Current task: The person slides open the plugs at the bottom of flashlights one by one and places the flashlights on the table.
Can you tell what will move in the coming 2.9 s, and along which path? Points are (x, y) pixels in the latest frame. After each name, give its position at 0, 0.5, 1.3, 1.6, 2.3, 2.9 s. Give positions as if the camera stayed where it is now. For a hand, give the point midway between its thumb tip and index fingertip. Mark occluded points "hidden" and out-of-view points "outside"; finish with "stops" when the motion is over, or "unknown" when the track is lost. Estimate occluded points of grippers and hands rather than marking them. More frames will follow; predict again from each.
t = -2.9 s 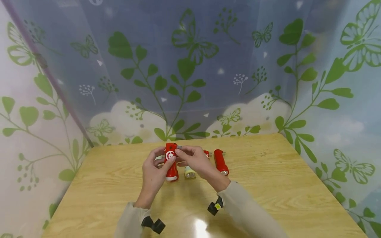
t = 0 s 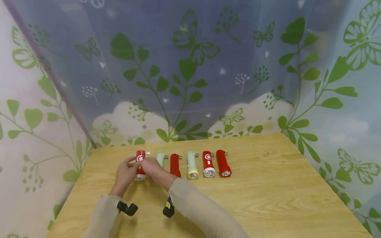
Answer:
right hand: (140, 162) (141, 162) (141, 159) (142, 158) (142, 157) (148, 149)

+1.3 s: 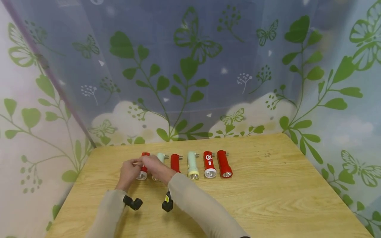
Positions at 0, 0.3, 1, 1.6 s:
right hand: (141, 159) (142, 158) (142, 157) (148, 149)

